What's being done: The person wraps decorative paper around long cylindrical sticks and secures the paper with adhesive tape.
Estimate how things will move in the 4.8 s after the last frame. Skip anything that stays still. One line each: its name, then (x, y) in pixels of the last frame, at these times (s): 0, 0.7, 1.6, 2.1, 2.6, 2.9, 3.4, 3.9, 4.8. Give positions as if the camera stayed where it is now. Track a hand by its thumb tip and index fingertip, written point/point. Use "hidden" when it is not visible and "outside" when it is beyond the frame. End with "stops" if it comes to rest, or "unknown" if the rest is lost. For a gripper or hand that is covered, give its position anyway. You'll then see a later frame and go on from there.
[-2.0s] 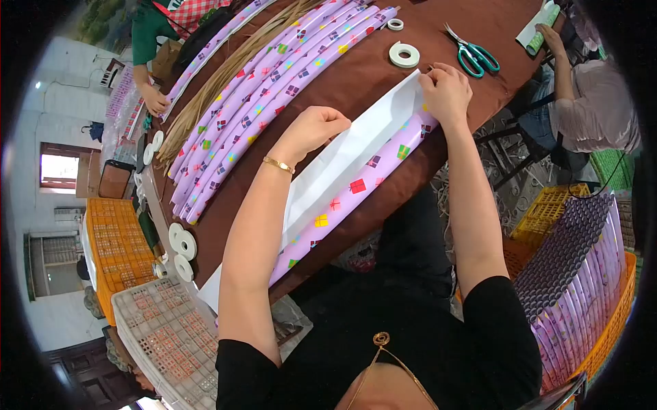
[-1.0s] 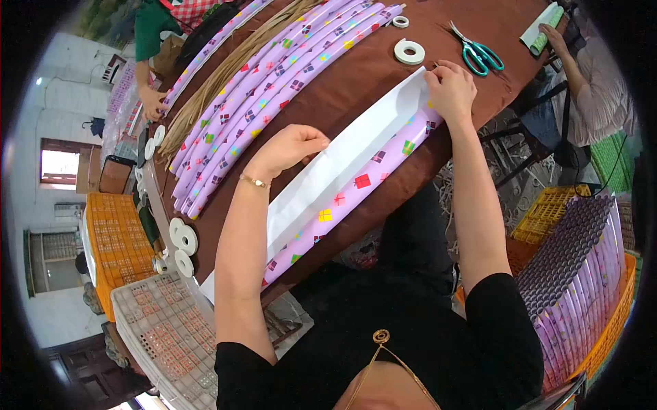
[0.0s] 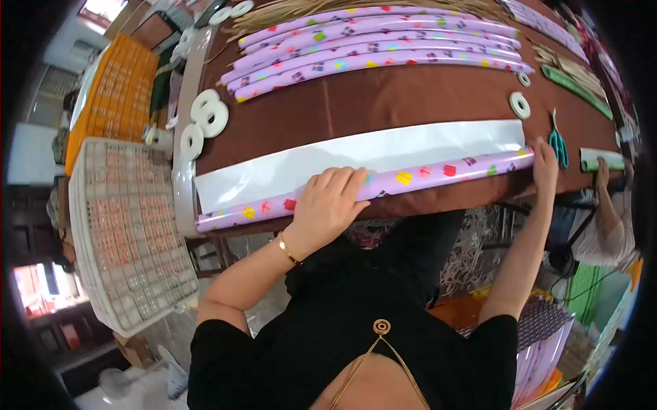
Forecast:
partly rolled purple gift-wrap sheet: (378, 170) (393, 162) (381, 178) (378, 178) (382, 182) (382, 183) (381, 185) (382, 182) (374, 178)
left hand: (363, 204)/(363, 170) (398, 202)/(395, 171) (216, 164)/(217, 164) (217, 162)/(218, 160) (221, 163)/(220, 167) (223, 164)/(220, 168) (224, 164)/(220, 168) (225, 163)/(211, 177) (217, 166)/(206, 183)
right hand: (537, 142)/(537, 142) (558, 164)/(560, 161) (541, 126)/(541, 131) (540, 131)/(539, 132) (541, 136)/(541, 138) (543, 137)/(544, 139) stops

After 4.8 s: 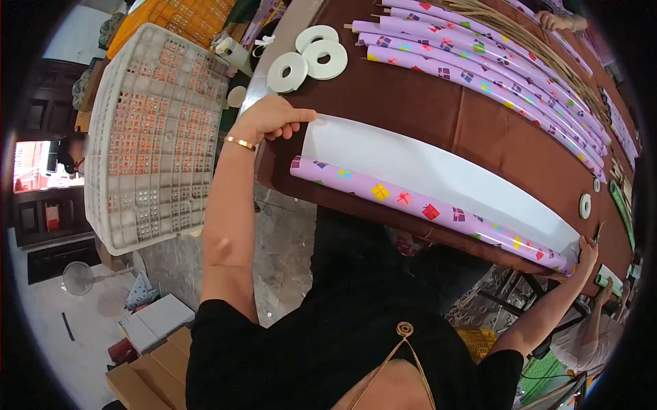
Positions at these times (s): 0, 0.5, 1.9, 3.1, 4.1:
partly rolled purple gift-wrap sheet: (452, 201) (451, 197) (488, 211) (500, 202) (463, 193)
left hand: (313, 115)/(290, 127) (310, 113)/(288, 125) (364, 158)/(356, 115) (355, 159)/(346, 117) (373, 189)/(375, 161)
right hand: (582, 235)/(584, 237) (581, 233)/(583, 234) (584, 237)/(584, 241) (562, 250)/(568, 245) (570, 224)/(573, 219)

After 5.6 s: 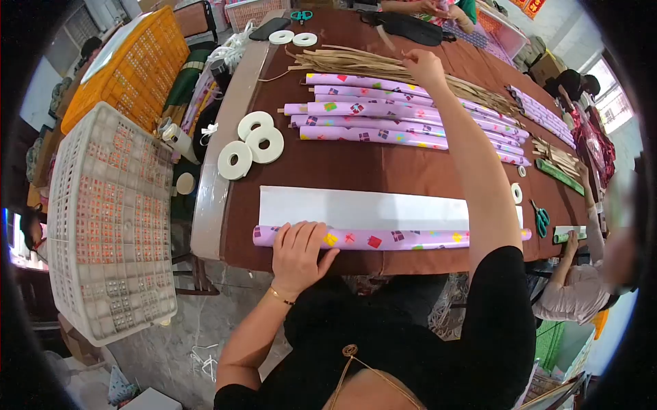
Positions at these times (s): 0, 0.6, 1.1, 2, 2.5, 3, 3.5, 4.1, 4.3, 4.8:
long brown paper strip: (388, 41) (522, 75) (518, 306) (385, 275) (362, 240) (370, 245) (363, 233) (391, 258) (395, 272) (395, 268)
left hand: (334, 248)/(322, 225) (333, 249)/(324, 228) (354, 245)/(352, 222) (335, 238)/(341, 234) (300, 236)/(283, 218) (300, 235)/(296, 228) (500, 361)/(537, 351) (572, 388)/(576, 370) (530, 296)/(535, 283) (388, 212)/(396, 191)
right hand: (404, 59)/(406, 57) (532, 22)/(527, 16) (629, 202)/(627, 181) (349, 236)/(351, 253) (326, 219)/(324, 227) (323, 220)/(322, 227) (325, 217)/(322, 224) (328, 221)/(323, 229) (317, 217)/(315, 221) (333, 219)/(325, 220)

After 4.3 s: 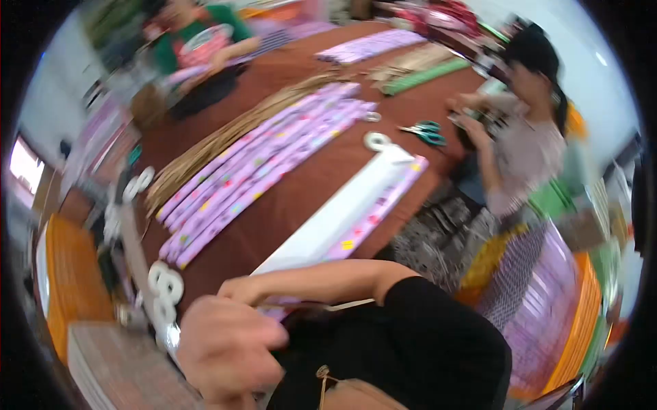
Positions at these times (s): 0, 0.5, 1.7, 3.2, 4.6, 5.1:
long brown paper strip: (313, 305) (305, 305) (297, 305) (318, 306) (308, 305) (295, 303)
left hand: (262, 344)/(264, 329) (237, 292)/(230, 274) (256, 327)/(247, 317) (261, 324)/(257, 319) (268, 329)/(263, 322) (266, 328)/(261, 320)
right hand: (221, 317)/(225, 319) (226, 314)/(225, 317) (228, 319)/(229, 323) (267, 320)/(263, 321) (253, 314)/(254, 319) (246, 309)/(250, 315)

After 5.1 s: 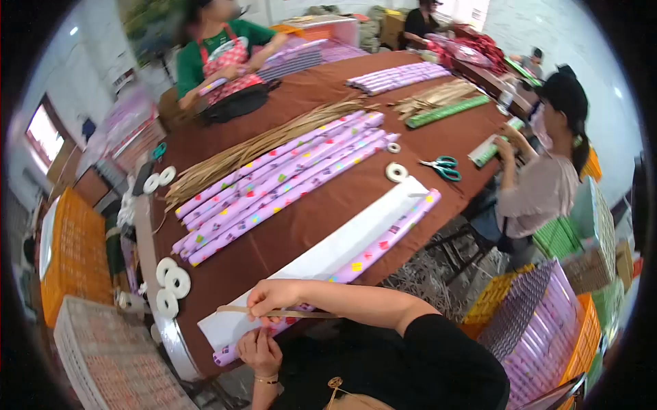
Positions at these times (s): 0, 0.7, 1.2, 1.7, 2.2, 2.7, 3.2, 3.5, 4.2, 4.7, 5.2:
long brown paper strip: (300, 315) (293, 314) (283, 314) (285, 314) (284, 314) (291, 316) (285, 316) (294, 315) (300, 312) stops
left hand: (267, 335)/(263, 327) (265, 336)/(262, 327) (264, 335)/(260, 329) (263, 334)/(260, 328) (195, 334)/(182, 325) (106, 237)/(102, 208) (113, 259)/(109, 227) (127, 268)/(119, 226) (153, 246)/(150, 212) (156, 245)/(153, 210) (93, 191)/(99, 173)

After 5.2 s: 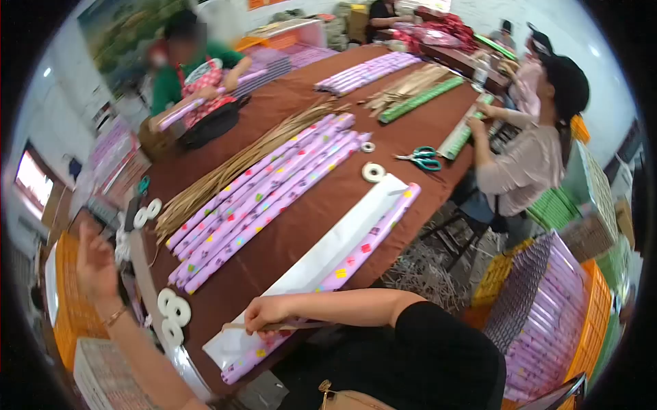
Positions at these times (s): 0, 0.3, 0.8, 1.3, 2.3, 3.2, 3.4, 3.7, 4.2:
left hand: (85, 241)/(87, 223) (90, 241)/(94, 228) (101, 248)/(105, 233) (106, 251)/(108, 236) (121, 267)/(123, 247) (455, 382)/(469, 348) (466, 369)/(466, 351) (461, 370)/(470, 348) (487, 362)/(454, 370)

